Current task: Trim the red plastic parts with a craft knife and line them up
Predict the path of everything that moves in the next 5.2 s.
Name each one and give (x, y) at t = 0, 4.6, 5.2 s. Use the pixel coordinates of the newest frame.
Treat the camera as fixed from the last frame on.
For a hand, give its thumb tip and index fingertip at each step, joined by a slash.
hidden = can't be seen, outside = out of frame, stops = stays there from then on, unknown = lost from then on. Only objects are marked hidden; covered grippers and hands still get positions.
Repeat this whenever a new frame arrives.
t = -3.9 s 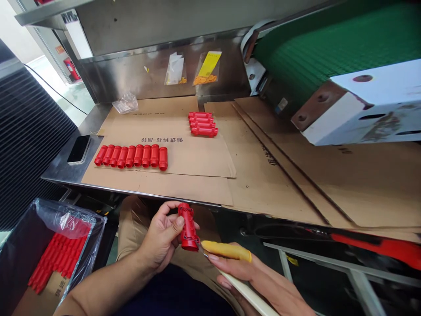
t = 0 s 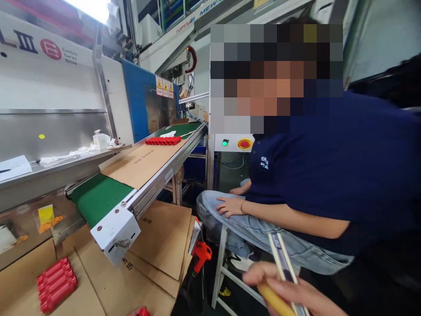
cream craft knife: (287, 272) outside outside
right hand: (257, 261)/(240, 259) outside outside

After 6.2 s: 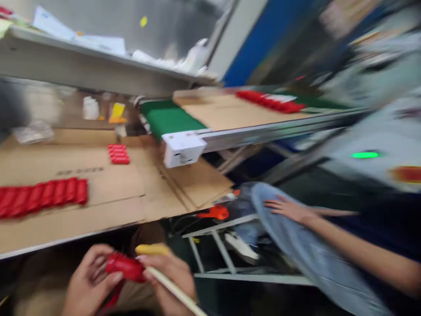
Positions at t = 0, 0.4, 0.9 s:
cream craft knife: (174, 291) (155, 277) (153, 276)
right hand: (147, 276)/(138, 265) (141, 269)/(131, 264) (142, 269)/(132, 264)

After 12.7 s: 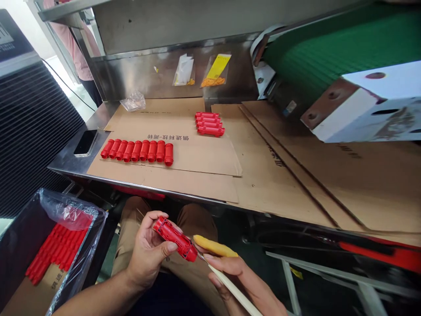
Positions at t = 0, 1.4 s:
cream craft knife: (234, 289) (242, 294)

